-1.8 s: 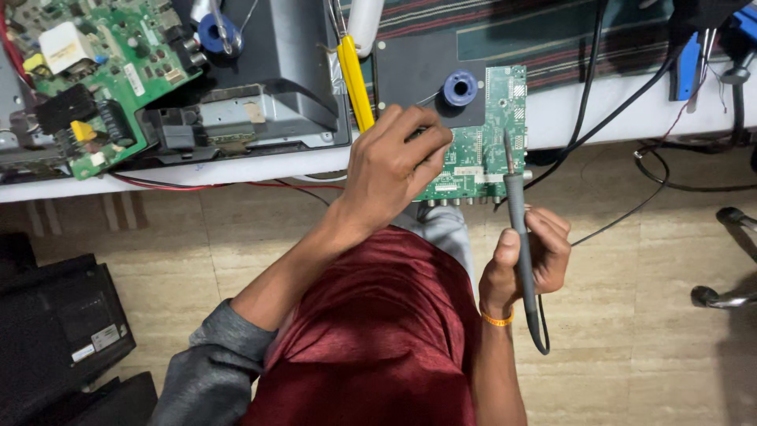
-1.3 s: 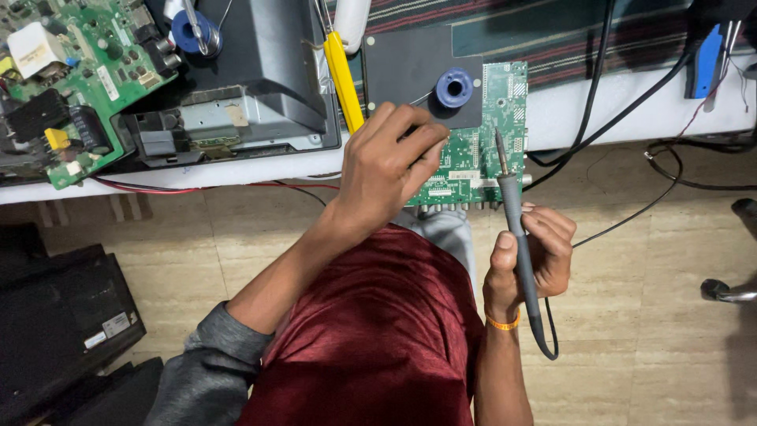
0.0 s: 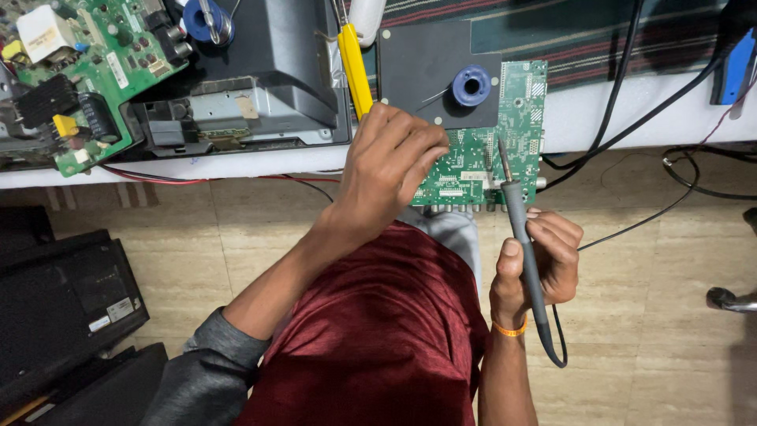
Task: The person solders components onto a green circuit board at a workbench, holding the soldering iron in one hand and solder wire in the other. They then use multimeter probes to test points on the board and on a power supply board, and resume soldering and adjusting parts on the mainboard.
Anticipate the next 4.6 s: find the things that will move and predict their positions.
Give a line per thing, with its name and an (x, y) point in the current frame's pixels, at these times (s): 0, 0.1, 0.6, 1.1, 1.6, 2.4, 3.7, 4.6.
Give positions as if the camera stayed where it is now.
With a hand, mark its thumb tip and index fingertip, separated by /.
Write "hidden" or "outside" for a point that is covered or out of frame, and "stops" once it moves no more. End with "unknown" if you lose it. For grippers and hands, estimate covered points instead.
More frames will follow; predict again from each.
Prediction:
grey soldering iron: (520, 234) (520, 234) (518, 235) (518, 235) (515, 235) (508, 235) (515, 235) (568, 238)
right hand: (510, 243)/(532, 231) (511, 242)/(533, 229) (511, 243)/(531, 230) (510, 241)/(530, 229) (506, 241)/(523, 226) (498, 237)/(511, 222) (505, 239)/(518, 222) (584, 255)/(584, 227)

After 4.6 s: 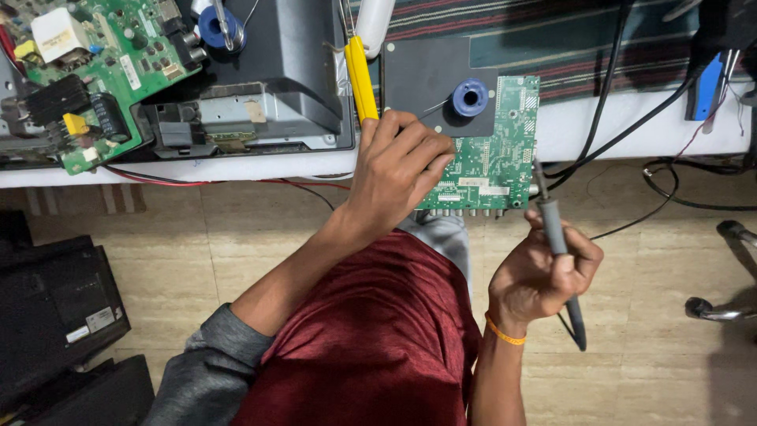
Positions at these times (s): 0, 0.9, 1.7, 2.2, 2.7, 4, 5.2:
grey soldering iron: (557, 245) (554, 253) (557, 256) (559, 257) (543, 234) (509, 181) (530, 222)
left hand: (450, 159)/(447, 150) (445, 150)/(448, 141) (415, 158)/(448, 151) (440, 152)/(444, 141) (448, 173)/(446, 158) (452, 189)/(449, 171) (444, 169)/(450, 156)
right hand: (572, 262)/(571, 235) (561, 264)/(567, 242) (564, 269)/(570, 247) (565, 270)/(570, 248) (492, 227)/(526, 235) (468, 184)/(488, 187) (497, 225)/(511, 228)

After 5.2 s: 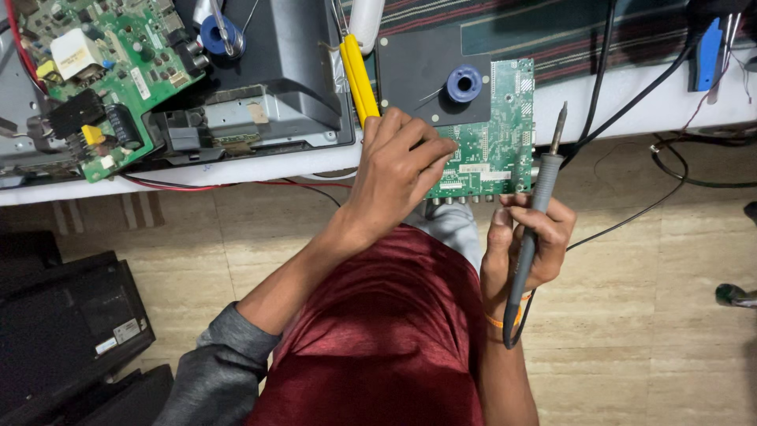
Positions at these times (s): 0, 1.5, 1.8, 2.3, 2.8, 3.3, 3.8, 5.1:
grey soldering iron: (538, 208) (508, 208) (499, 204) (524, 220) (517, 223) (518, 224) (511, 221) (486, 176)
left hand: (447, 160)/(452, 147) (425, 118)/(416, 118) (425, 113)/(417, 109) (447, 158)/(447, 142) (442, 156)/(446, 139) (443, 155)/(446, 140) (449, 150)/(448, 140) (441, 171)/(438, 160)
right hand: (504, 213)/(519, 215) (476, 224)/(489, 214) (479, 219)/(483, 200) (507, 236)/(510, 218) (499, 237)/(502, 221) (502, 237)/(504, 221) (493, 231)/(494, 215) (449, 175)/(473, 182)

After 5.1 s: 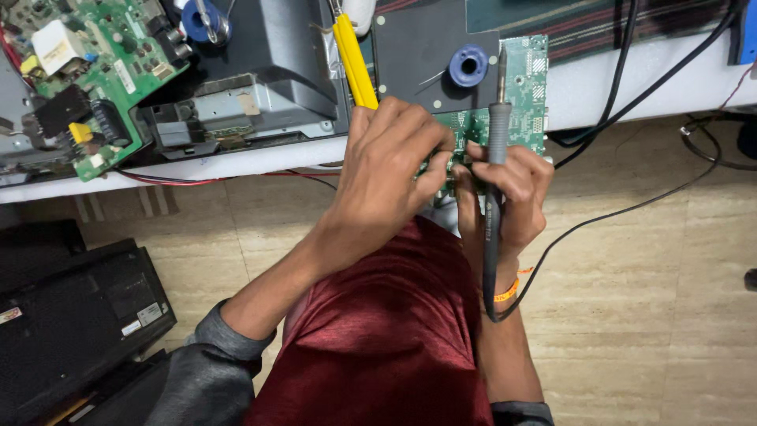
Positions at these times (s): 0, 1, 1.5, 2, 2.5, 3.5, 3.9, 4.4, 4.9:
grey soldering iron: (496, 163) (491, 158) (505, 158) (497, 188) (481, 186) (476, 182) (499, 191) (530, 205) (517, 215)
left hand: (446, 159)/(444, 147) (450, 158)/(446, 143) (443, 149)/(435, 137) (429, 106)/(420, 106) (428, 101)/(418, 102) (426, 100)/(419, 98) (430, 112)/(420, 106) (453, 147)/(453, 133) (452, 144)/(457, 128)
right hand: (456, 163)/(482, 170) (465, 156)/(479, 161) (481, 161)/(491, 156) (477, 207)/(491, 188) (466, 190)/(487, 179) (457, 184)/(478, 168) (486, 198)/(509, 182) (519, 211)/(539, 196) (507, 221)/(525, 208)

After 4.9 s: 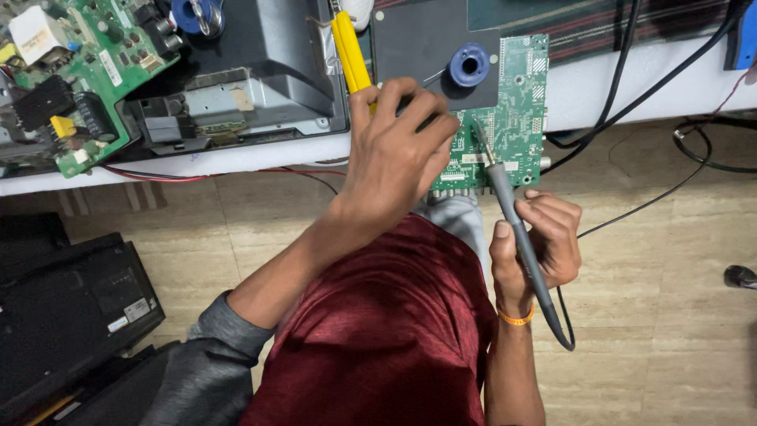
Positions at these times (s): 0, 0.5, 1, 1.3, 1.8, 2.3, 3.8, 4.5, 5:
grey soldering iron: (512, 214) (509, 222) (507, 219) (508, 219) (513, 222) (506, 218) (543, 232) (545, 229) (550, 234)
left hand: (449, 143)/(453, 126) (452, 143)/(457, 127) (456, 140)/(458, 126) (449, 132)/(458, 123) (447, 135)/(455, 131) (448, 135)/(453, 131) (444, 133)/(450, 132) (434, 138)/(450, 131) (447, 126)/(456, 115)
right hand: (502, 220)/(519, 207) (499, 225)/(516, 214) (496, 222)/(510, 210) (494, 222)/(510, 211) (501, 229)/(517, 218) (493, 223)/(507, 212) (531, 241)/(552, 232) (533, 240)/(552, 231) (540, 245)/(558, 234)

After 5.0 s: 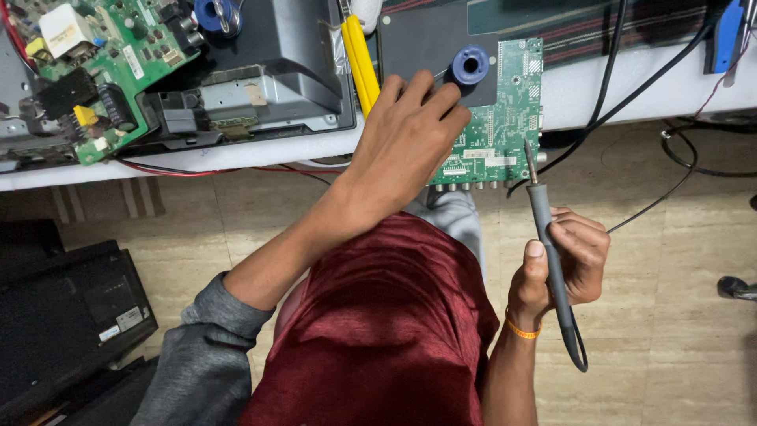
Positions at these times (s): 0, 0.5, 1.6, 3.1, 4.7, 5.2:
grey soldering iron: (546, 234) (552, 237) outside outside hidden hidden
left hand: (446, 130)/(455, 119) (450, 132)/(452, 119) (399, 190)/(394, 165) (422, 196)/(422, 179) (381, 175)/(380, 156) (416, 138)/(412, 113)
right hand: (537, 244)/(554, 234) (543, 243)/(562, 234) outside outside unknown

